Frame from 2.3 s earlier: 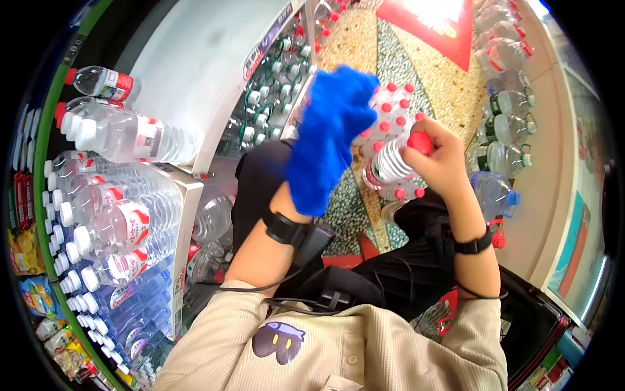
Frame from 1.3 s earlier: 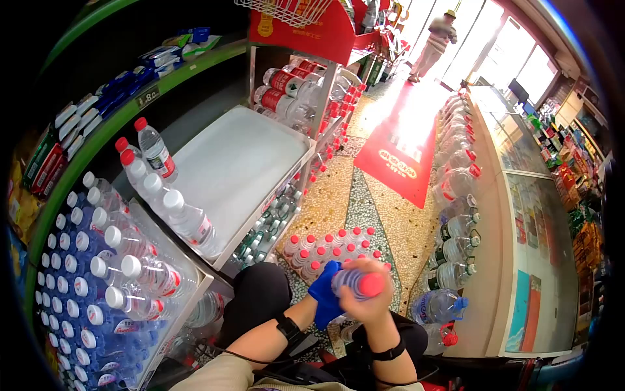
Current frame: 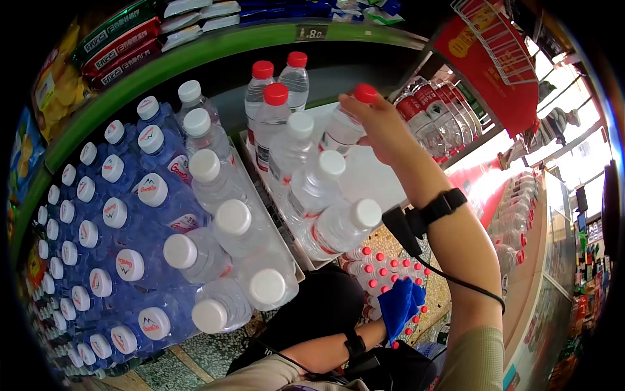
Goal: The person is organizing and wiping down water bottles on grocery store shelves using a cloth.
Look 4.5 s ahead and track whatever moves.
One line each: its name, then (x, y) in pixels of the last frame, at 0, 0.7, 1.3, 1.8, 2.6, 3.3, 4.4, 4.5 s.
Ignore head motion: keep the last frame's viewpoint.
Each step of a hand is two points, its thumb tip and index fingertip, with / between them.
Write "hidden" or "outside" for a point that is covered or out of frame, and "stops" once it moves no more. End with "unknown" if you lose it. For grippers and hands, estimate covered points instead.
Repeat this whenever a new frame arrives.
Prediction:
blue cloth: (400, 305) (400, 305) (387, 297) (399, 296) (394, 342) (426, 318) (407, 311) (407, 311)
red-capped water bottle: (346, 124) (310, 102) stops
red-capped water bottle: hidden hidden hidden (378, 324) (432, 342) (412, 343) (352, 135) (342, 128)
left hand: (408, 282)/(416, 297) (409, 282)/(418, 290) (390, 269)/(413, 278) (400, 269)/(419, 272) (408, 344)/(417, 328) (420, 300)/(425, 315) (414, 287)/(424, 303) (416, 287)/(422, 303)
right hand: (343, 97)/(347, 98) (321, 104)/(320, 87) (463, 287)/(457, 285) (383, 318)/(392, 316) (447, 342)/(451, 336) (419, 353)/(438, 350) (352, 104)/(356, 106) (340, 101)/(344, 104)

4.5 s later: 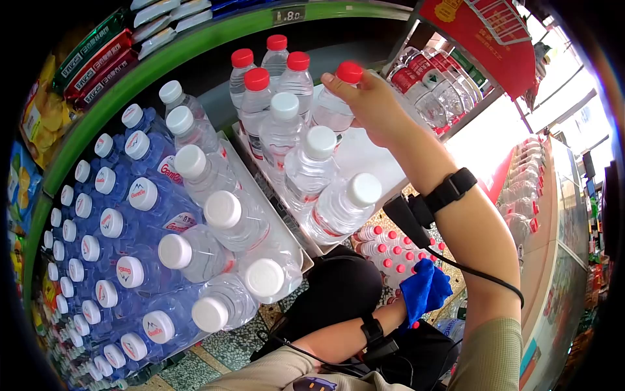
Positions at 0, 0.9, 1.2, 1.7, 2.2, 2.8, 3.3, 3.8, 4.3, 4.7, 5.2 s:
blue cloth: (424, 289) (416, 281) (422, 276) (440, 280) (421, 307) (427, 309) (433, 285) (421, 297) (421, 297) (412, 296) (424, 286)
red-capped water bottle: (334, 106) (316, 117) stops
red-capped water bottle: hidden hidden hidden (391, 314) (439, 313) (460, 320) (427, 318) (443, 185) (347, 136) (345, 140) (342, 145)
left hand: (430, 264)/(438, 281) (416, 250)/(443, 259) (423, 251)/(442, 257) (449, 258)/(456, 261) (448, 291)/(451, 298) (455, 318)/(460, 305) (438, 288)/(444, 290) (439, 277)/(445, 286) (434, 265)/(437, 282) (427, 265)/(439, 263) (431, 254)/(444, 264)
right hand: (325, 77)/(332, 80) (495, 221)/(487, 209) (420, 316)/(425, 311) (396, 316)/(401, 316) (461, 318)/(461, 309) (481, 324)/(495, 322) (430, 333)/(446, 327) (480, 168)/(481, 159) (339, 125)/(351, 105) (409, 115)/(409, 102) (428, 311)/(434, 306)

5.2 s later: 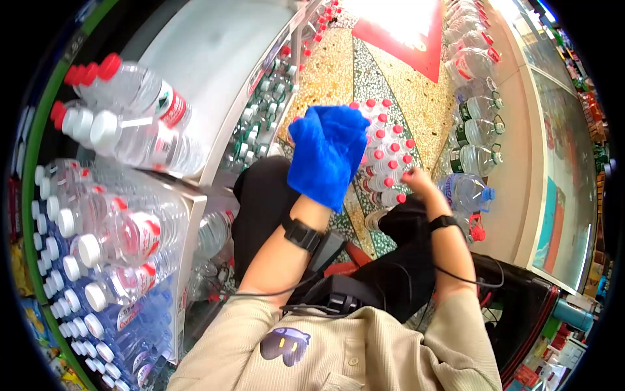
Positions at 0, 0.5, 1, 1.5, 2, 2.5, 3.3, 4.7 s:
blue cloth: (327, 154) (355, 143) (362, 175) (360, 184) (353, 161) (360, 174) hidden (351, 143)
red-capped water bottle: hidden (389, 198) (390, 201) (432, 189) (367, 204) (326, 47) (160, 92) (172, 95)
left hand: (309, 112)/(342, 114) (347, 103)/(372, 109) (388, 154)/(397, 152) (405, 193)/(402, 164) (343, 185)/(333, 186) (352, 128)/(373, 137) (353, 144)/(371, 138) (353, 123)/(356, 121)
right hand: (400, 179)/(406, 170) (393, 196)/(401, 192) (412, 199)/(420, 194) (469, 186)/(478, 185) (317, 261)/(322, 244) outside (140, 87)/(147, 70) (380, 180)/(392, 176)

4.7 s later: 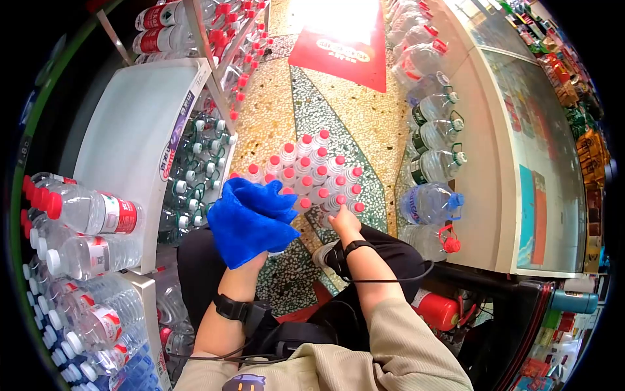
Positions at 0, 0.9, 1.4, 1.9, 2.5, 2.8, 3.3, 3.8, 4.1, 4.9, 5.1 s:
blue cloth: (252, 220) (290, 225) (277, 267) (260, 222) (256, 236) (248, 243) (242, 253) (255, 244) (238, 213) (265, 254) (263, 252)
red-capped water bottle: (330, 217) (361, 261) (337, 270) (254, 298) (244, 300) (299, 232) (275, 251) (246, 276) (220, 289) (287, 254) (293, 246)
left hand: (247, 200)/(255, 192) (312, 244)/(308, 220) (328, 264)/(322, 231) (282, 218)/(300, 213) (269, 209)/(280, 201) (248, 209)/(255, 199) (233, 207)/(279, 199) (270, 211)/(287, 197) (257, 213)/(285, 200) (251, 209)/(300, 207) (255, 209)/(298, 211)
right hand: (329, 219)/(342, 211) (383, 254)/(392, 241) (384, 277)/(394, 249) (229, 319)/(226, 303) (233, 308)/(239, 280) (340, 218)/(347, 200) (307, 238)/(308, 210) (231, 274)/(234, 255) (202, 303)/(194, 288) (299, 234)/(294, 215) (318, 221)/(305, 202)

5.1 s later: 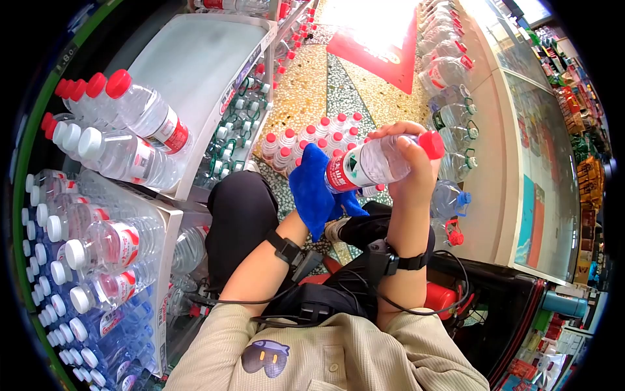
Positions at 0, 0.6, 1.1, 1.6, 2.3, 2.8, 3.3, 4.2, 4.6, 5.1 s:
blue cloth: (312, 193) (307, 189) (306, 196) (304, 194) (296, 139) (316, 128) (300, 121) (314, 119) (278, 109) (295, 108)
red-capped water bottle: (374, 163) (368, 168) (362, 166) (356, 168) (393, 132) (185, 6) (104, 55) (94, 64) (98, 72) (98, 72)
left hand: (314, 151)/(351, 160) (316, 156)/(339, 173) (306, 147)/(349, 154) (315, 154)/(340, 151) (300, 102)/(316, 114) (309, 94)/(333, 118) (299, 85)/(312, 101) (314, 84)/(328, 89) (271, 71)/(293, 93) (287, 73)/(311, 92)
right hand: (402, 142)/(389, 131) (416, 133)/(402, 131) (420, 143)/(401, 132) (351, 175)/(384, 129) (447, 133)/(448, 117) outside (88, 71)/(96, 49) (91, 86)/(90, 62) (181, 4)/(179, 0) (356, 181)/(363, 167)

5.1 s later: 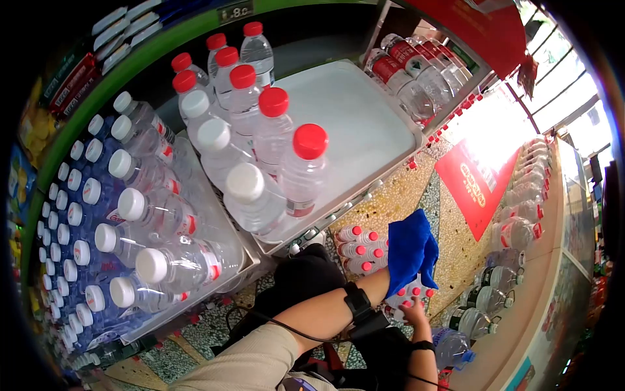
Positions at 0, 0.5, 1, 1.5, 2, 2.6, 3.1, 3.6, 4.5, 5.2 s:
blue cloth: (412, 251) (413, 249) (418, 249) (420, 260) (419, 262) (413, 252) (419, 254) (417, 248) (411, 239) (418, 253)
red-capped water bottle: hidden hidden (391, 293) (463, 299) (453, 301) (469, 290) (401, 130) (289, 65) (270, 69) (270, 69)
left hand: (424, 218)/(431, 246) (426, 218)/(432, 245) (430, 225)/(434, 246) (439, 244)/(439, 256) (446, 241)/(452, 262) (439, 236)/(435, 243) (434, 231)/(437, 251) (441, 231)/(439, 240) (438, 224)/(431, 231) (439, 245)/(432, 246)
right hand: (399, 306)/(410, 296) (374, 294)/(387, 291) (389, 288)/(395, 290) (489, 330)/(497, 323) (448, 312)/(469, 296) (497, 306)/(504, 280) (438, 85)/(428, 82) (271, 40)/(287, 45) (465, 140)/(457, 137) (365, 294)/(369, 290)

